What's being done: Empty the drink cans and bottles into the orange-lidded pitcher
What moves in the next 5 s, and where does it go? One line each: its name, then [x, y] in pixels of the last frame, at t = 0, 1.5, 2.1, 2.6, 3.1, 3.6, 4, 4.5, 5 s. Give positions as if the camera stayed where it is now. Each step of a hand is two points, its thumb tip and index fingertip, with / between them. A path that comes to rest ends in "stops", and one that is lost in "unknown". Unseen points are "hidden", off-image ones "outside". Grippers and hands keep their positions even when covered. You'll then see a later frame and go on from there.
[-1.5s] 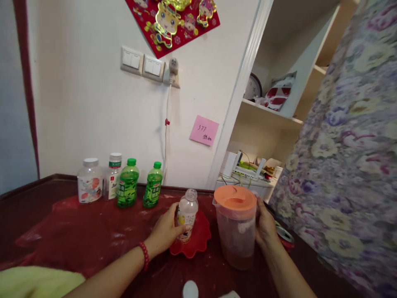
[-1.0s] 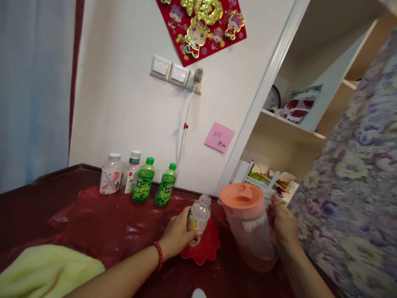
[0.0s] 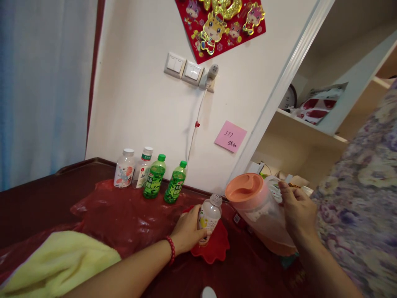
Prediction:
orange-lidded pitcher: [262, 212] hidden [259, 205] [259, 204] [258, 204] [259, 203] [260, 203] stops

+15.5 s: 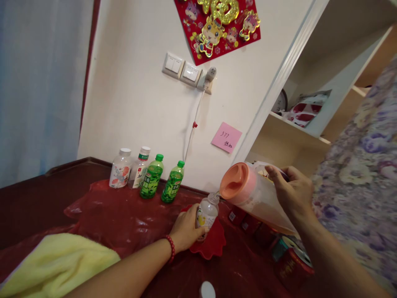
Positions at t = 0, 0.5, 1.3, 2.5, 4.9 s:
orange-lidded pitcher: [258, 197] [258, 197] [259, 197] [256, 198] [259, 246]
left hand: [204, 231]/[203, 211] [204, 231]/[204, 211] [204, 230]/[204, 211] [204, 231]/[203, 211] [206, 220]/[201, 204]
right hand: [267, 165]/[273, 177] [267, 165]/[273, 178] [267, 165]/[273, 178] [263, 166]/[270, 180] [290, 233]/[273, 224]

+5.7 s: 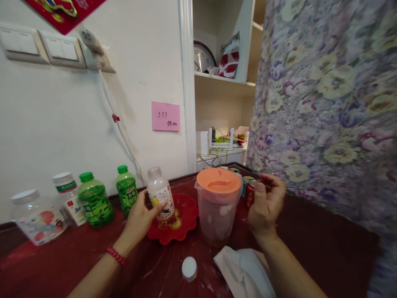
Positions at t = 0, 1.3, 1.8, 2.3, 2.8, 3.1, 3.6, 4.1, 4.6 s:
clear bottle with yellow fruit label: [160, 195] [156, 193] [162, 198] [171, 209] [173, 212] [174, 214] stops
white bottle cap: [189, 267] [183, 254] [181, 189] [183, 192] [185, 196] [187, 198] [187, 193] stops
left hand: [166, 199]/[155, 190] [161, 199]/[151, 187] [165, 209]/[161, 188] [172, 228]/[174, 194] [172, 231]/[178, 196] [172, 233]/[179, 198] [172, 233]/[179, 197] [174, 237]/[180, 195] [174, 237]/[179, 195]
right hand: [258, 184]/[261, 177] [187, 271]/[175, 253] [179, 195]/[174, 181] [181, 197]/[174, 184] [183, 202]/[174, 191] [182, 202]/[172, 188] [185, 200]/[174, 185] [173, 199]/[185, 182] [175, 194]/[188, 191]

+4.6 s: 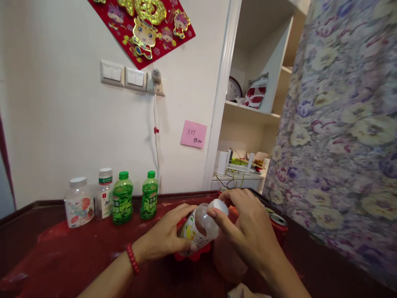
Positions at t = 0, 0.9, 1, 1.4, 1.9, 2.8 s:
clear bottle with yellow fruit label: [199, 228] [196, 225] [194, 226] [195, 223] [194, 215] [199, 193]
white bottle cap: [219, 208] [215, 203] [215, 203] [214, 199] [209, 193] [202, 176]
left hand: [197, 250]/[204, 209] [194, 242]/[198, 203] [194, 240]/[198, 203] [198, 234]/[199, 203] [198, 230]/[198, 199] [165, 188]/[162, 180]
right hand: [211, 207]/[219, 207] [207, 207]/[208, 195] [204, 206]/[210, 197] [211, 202]/[210, 197] [204, 199]/[201, 187] [196, 177]/[201, 172]

